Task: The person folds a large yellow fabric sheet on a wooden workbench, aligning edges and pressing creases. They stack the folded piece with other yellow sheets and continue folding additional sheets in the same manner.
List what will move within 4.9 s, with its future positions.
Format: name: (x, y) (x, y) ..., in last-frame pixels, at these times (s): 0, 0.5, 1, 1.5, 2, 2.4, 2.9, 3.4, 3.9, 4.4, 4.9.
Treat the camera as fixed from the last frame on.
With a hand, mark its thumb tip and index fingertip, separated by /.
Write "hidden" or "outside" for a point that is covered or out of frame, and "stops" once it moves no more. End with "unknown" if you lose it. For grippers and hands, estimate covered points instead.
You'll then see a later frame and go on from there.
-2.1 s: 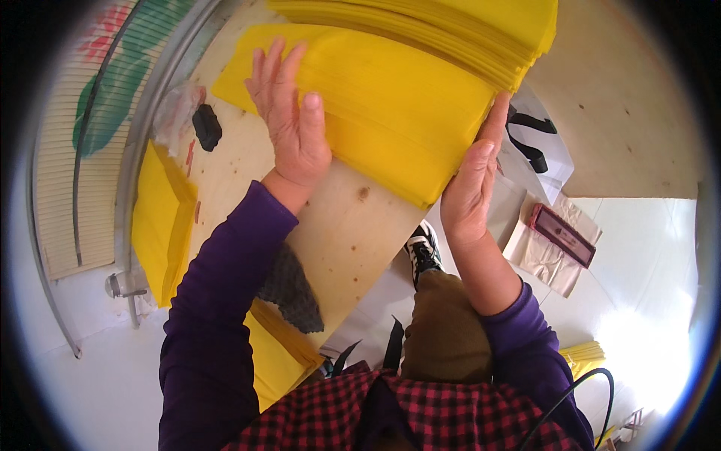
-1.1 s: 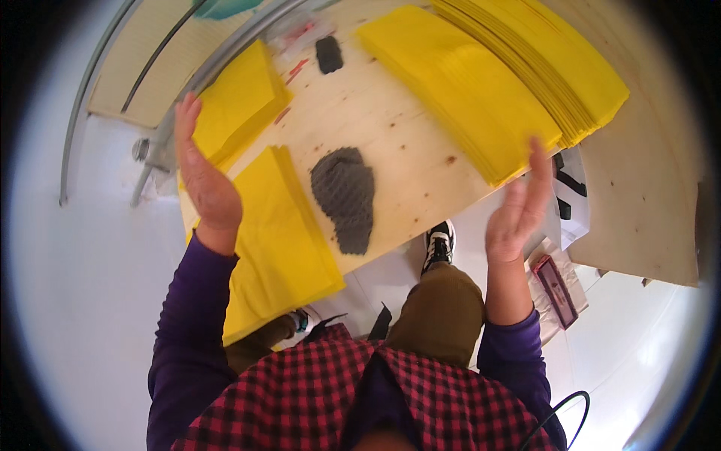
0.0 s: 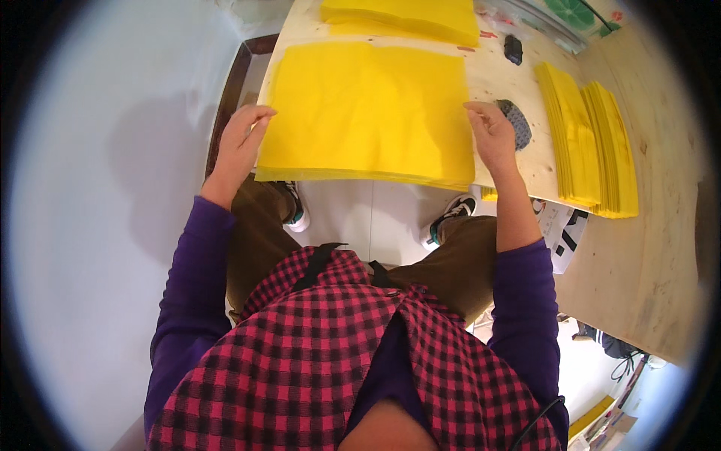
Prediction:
stack of large yellow fabric sheets: (368, 113) (368, 122) (370, 127) (370, 123) (371, 122) (371, 121) (371, 117) stops
left hand: (264, 118)/(270, 114) (290, 103)/(292, 98) (290, 90)/(294, 81) (289, 103)/(294, 95) (292, 88)/(297, 80) (292, 100)/(299, 93) (293, 101)/(297, 94) (288, 92)/(294, 85) (286, 92)/(293, 87) (281, 105)/(289, 97) (277, 111)/(284, 99)
right hand: (472, 114)/(469, 108) (447, 111)/(448, 105) (445, 97)/(449, 84) (447, 109)/(449, 99) (449, 103)/(452, 97) (452, 119)/(453, 111) (448, 119)/(450, 112) (450, 114)/(451, 108) (450, 125)/(451, 116) (460, 121)/(460, 113) (462, 130)/(463, 118)

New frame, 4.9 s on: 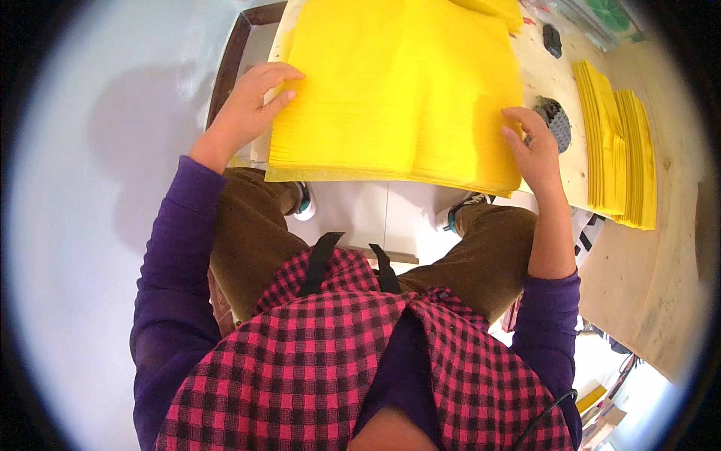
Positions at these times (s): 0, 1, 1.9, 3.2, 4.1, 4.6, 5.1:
stack of large yellow fabric sheets: (400, 96) (404, 90) (409, 88) (410, 87) (411, 89) (422, 86) (422, 86)
dark gray textured cloth: (552, 123) (552, 123) (552, 123) (552, 123) (552, 123) (536, 123) (544, 122)
left hand: (287, 90)/(295, 75) (279, 97)/(284, 89) (282, 109)/(287, 102) (282, 110)/(287, 102) (277, 110)/(285, 98) (396, 77)/(413, 70) (483, 115)/(492, 110)
right hand: (508, 127)/(508, 113) (513, 132)/(515, 125) (518, 142)/(519, 132) (513, 139)/(514, 131) (528, 140)/(527, 133) (535, 121)/(545, 109) (545, 101)/(546, 112)

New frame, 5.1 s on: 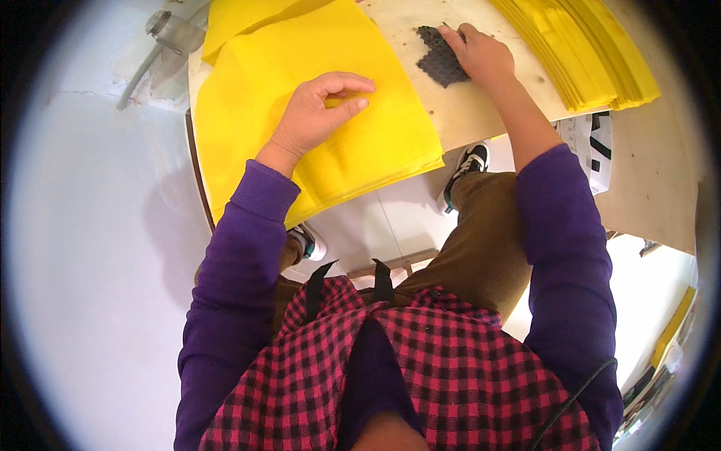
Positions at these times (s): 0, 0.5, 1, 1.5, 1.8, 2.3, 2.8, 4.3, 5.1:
right hand: (442, 31)/(461, 40) (444, 94)/(437, 83) (422, 101)/(412, 90) (414, 101)/(412, 95) (412, 92)/(411, 89) (402, 80)/(405, 77) (397, 74)/(401, 71) (414, 40)/(420, 32) (435, 97)/(428, 87)

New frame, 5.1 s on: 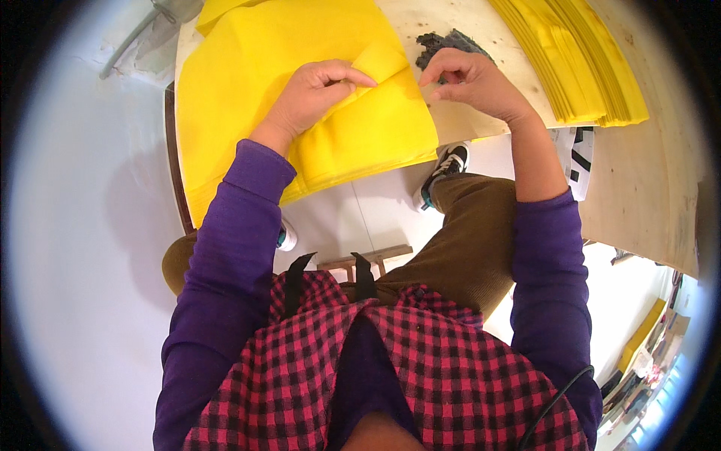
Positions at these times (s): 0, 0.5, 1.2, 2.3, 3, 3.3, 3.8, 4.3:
left hand: (351, 90)/(368, 87) (353, 93)/(368, 89) (365, 100)/(370, 59) (360, 92)/(368, 41) (345, 97)/(367, 37) (346, 97)/(367, 43) (353, 99)/(369, 44) (355, 99)/(370, 47)
right hand: (434, 92)/(429, 81) (418, 94)/(417, 92) (402, 53)/(403, 52) (406, 69)/(410, 69) (411, 55)/(413, 52) (422, 102)/(421, 96) (415, 80)/(417, 78) (408, 69)/(412, 68)

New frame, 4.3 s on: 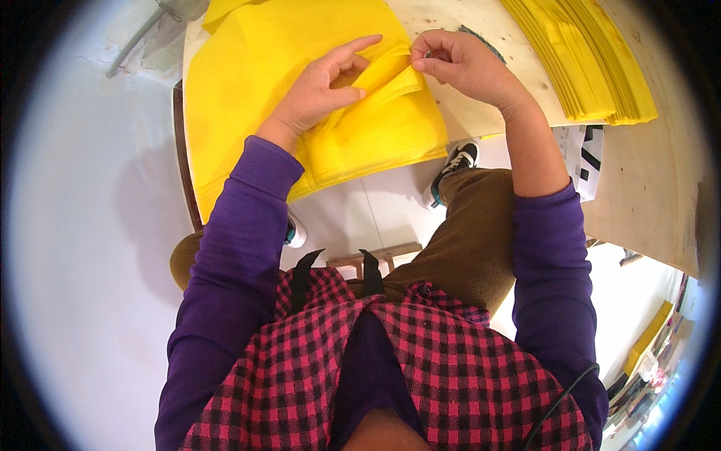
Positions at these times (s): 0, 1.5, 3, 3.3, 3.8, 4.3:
stack of large yellow fabric sheets: (306, 90) (314, 77) (311, 83) (310, 90) stops
dark gray textured cloth: (475, 42) (475, 42) (452, 54) (451, 52) (462, 52) (462, 52)
left hand: (364, 95)/(378, 43) (361, 87)/(371, 38) (353, 91)/(373, 87) (354, 92)/(373, 88) stops
right hand: (417, 65)/(421, 65) (399, 61)/(396, 34) (456, 42)/(460, 39) (462, 50)/(468, 45) (438, 102)/(429, 90) (424, 91)/(424, 88)

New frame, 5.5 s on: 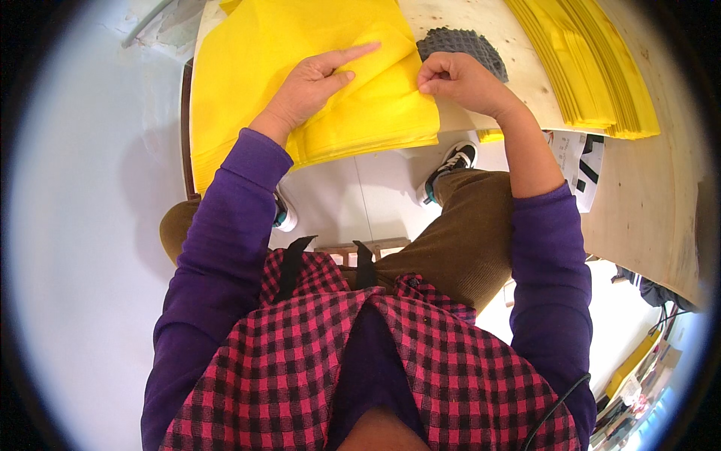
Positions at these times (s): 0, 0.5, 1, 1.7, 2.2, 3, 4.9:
left hand: (353, 80)/(370, 53) (368, 107)/(381, 74) (359, 98)/(378, 68) (359, 91)/(375, 43) (353, 79)/(366, 39) (352, 77)/(373, 75) (352, 92)/(371, 87)
right hand: (423, 87)/(423, 83) (417, 73)/(421, 72) (424, 50)/(426, 54) (403, 65)/(393, 49) (447, 52)/(443, 45) (434, 93)/(429, 82) (418, 75)/(423, 77)

